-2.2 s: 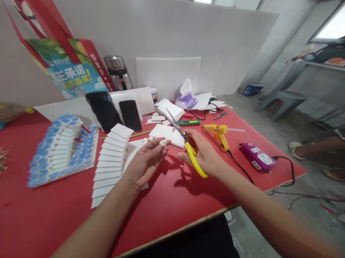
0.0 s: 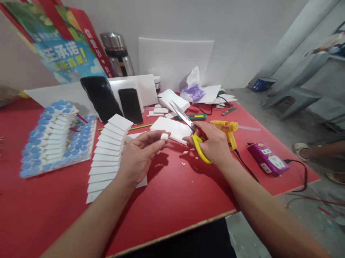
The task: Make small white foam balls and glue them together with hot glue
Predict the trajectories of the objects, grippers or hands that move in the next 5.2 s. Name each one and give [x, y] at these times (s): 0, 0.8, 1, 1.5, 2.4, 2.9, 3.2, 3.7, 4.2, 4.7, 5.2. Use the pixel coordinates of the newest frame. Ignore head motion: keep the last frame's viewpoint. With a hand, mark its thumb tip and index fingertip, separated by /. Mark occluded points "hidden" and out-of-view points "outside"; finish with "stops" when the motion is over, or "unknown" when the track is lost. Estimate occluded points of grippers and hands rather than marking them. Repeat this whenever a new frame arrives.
scissors with yellow and red handles: [194, 134] [208, 146] [213, 148] stops
small white foam ball: [164, 136] [170, 144] [166, 142] [170, 144] [169, 146] [168, 144] [170, 145] [168, 144] [170, 146] [168, 144] [165, 140]
left hand: [168, 141]/[163, 133] [174, 146]/[172, 141] [170, 145]/[169, 139] [172, 147]/[177, 141] [171, 147]/[170, 145] [170, 146]/[170, 142] [172, 147]/[174, 141] [171, 145]/[172, 142] [172, 147]/[174, 145] [170, 147]/[171, 144] [169, 143]/[166, 140]
right hand: [185, 135]/[190, 126] [199, 147]/[205, 149] [169, 143]/[174, 147] [169, 144]/[175, 151] [166, 145]/[174, 152] [171, 137]/[172, 148] [170, 143]/[177, 150] [170, 143]/[175, 148] [166, 145]/[175, 151] [173, 134]/[172, 146] [177, 132]/[175, 141]

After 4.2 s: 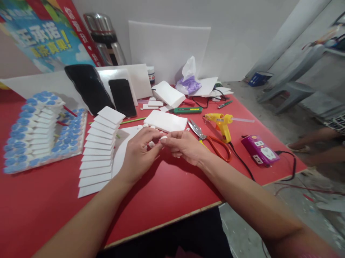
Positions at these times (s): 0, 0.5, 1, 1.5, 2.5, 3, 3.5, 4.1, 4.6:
small white foam ball: [163, 139] [161, 137] [157, 133] [152, 149] [147, 152] stops
white tissue sheet: [166, 120] [166, 120] [166, 120] [166, 120] [166, 120] [163, 122] [162, 124] [162, 143] [162, 160]
left hand: [165, 140]/[168, 138] [163, 140]/[164, 137] [162, 136]/[159, 134] [157, 151]/[155, 149] [131, 121]/[131, 126] [155, 132]/[153, 136] [151, 129]/[148, 128] [156, 135]/[151, 122] [163, 144]/[161, 131]
right hand: [158, 138]/[168, 145] [165, 127]/[166, 139] [170, 124]/[168, 135] [172, 129]/[170, 131] [175, 133]/[178, 134] [174, 132]/[177, 133] [178, 125]/[179, 131] [176, 125]/[177, 136] [169, 132]/[167, 135]

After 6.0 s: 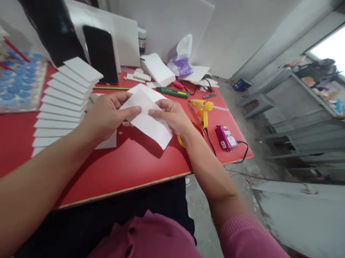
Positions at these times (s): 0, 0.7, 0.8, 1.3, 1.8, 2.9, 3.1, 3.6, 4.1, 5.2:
left hand: [146, 109]/[143, 103] [143, 109]/[143, 101] [142, 109]/[142, 102] [141, 109]/[139, 102] [135, 103]/[133, 98] [124, 95]/[129, 93] [126, 96]/[130, 94] [122, 99]/[130, 98] [131, 93]/[134, 109] [132, 94]/[132, 109]
right hand: [146, 113]/[151, 111] [151, 107]/[150, 103] [151, 106]/[149, 102] [145, 110]/[142, 102] [142, 108]/[140, 103] [149, 95]/[147, 93] [141, 98]/[138, 89] [146, 103]/[141, 101] [146, 105]/[136, 103] [146, 101]/[138, 97]

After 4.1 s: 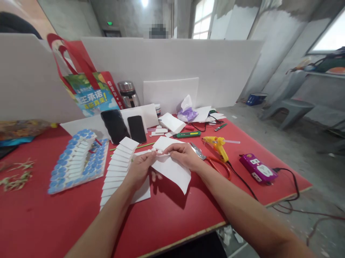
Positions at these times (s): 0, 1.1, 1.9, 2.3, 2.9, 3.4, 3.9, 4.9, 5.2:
white tissue sheet: [172, 169] [171, 164] [172, 164] [172, 163] [172, 164] [175, 166] [175, 163] stops
left hand: [160, 151]/[163, 159] [161, 151]/[162, 159] [161, 156]/[162, 151] [159, 152]/[161, 148] [156, 156]/[159, 153] [164, 157]/[164, 159] [163, 157]/[162, 156] [162, 157]/[165, 153] [163, 160]/[165, 155]
right hand: [171, 155]/[164, 155] [171, 152]/[164, 151] [167, 156]/[166, 152] [168, 158]/[163, 146] [173, 155]/[169, 153] [174, 157]/[167, 157] [173, 147]/[171, 147] [176, 156]/[169, 155] [179, 155]/[171, 153]

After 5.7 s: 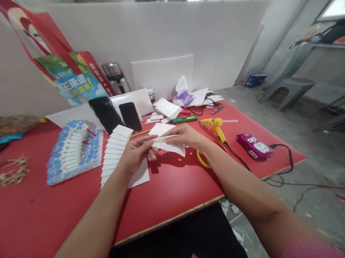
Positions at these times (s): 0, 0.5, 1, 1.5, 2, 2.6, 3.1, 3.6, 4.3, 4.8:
white tissue sheet: [169, 145] [169, 141] [174, 153] [175, 149] [185, 153] [181, 155] [182, 156] [179, 156] [177, 159] [174, 159]
left hand: [156, 143]/[158, 137] [152, 140]/[153, 137] [156, 146]/[157, 146] [160, 146]/[158, 142] [157, 144]/[160, 144] [160, 143]/[157, 144] [160, 145]/[159, 145] [159, 141]/[158, 147] stops
right hand: [166, 143]/[160, 140] [175, 135]/[166, 133] [160, 135]/[160, 139] [158, 149]/[164, 150] [160, 142]/[163, 147] [160, 144]/[164, 148] [161, 143]/[165, 147] [162, 145]/[164, 150] [160, 144]/[164, 149] [158, 144]/[162, 149]

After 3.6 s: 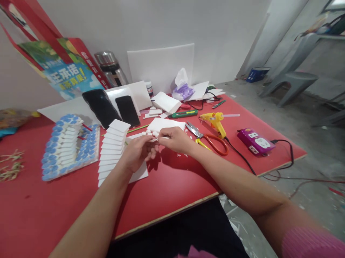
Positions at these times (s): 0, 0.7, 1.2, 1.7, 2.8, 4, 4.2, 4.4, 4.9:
white tissue sheet: [178, 152] [176, 154] [173, 155] [173, 153] [170, 150] [173, 157] [173, 152] stops
left hand: [157, 137]/[156, 142] [157, 140]/[157, 143] [155, 137]/[157, 145] [158, 135]/[157, 136] [154, 134]/[153, 135] [155, 138]/[159, 139] [155, 137]/[159, 135] [156, 136]/[155, 134] [157, 137]/[159, 135]
right hand: [160, 141]/[162, 146] [159, 139]/[162, 145] [156, 139]/[160, 145] [154, 135]/[158, 143] [155, 132]/[153, 137] [157, 138]/[161, 141] [156, 136]/[159, 139] stops

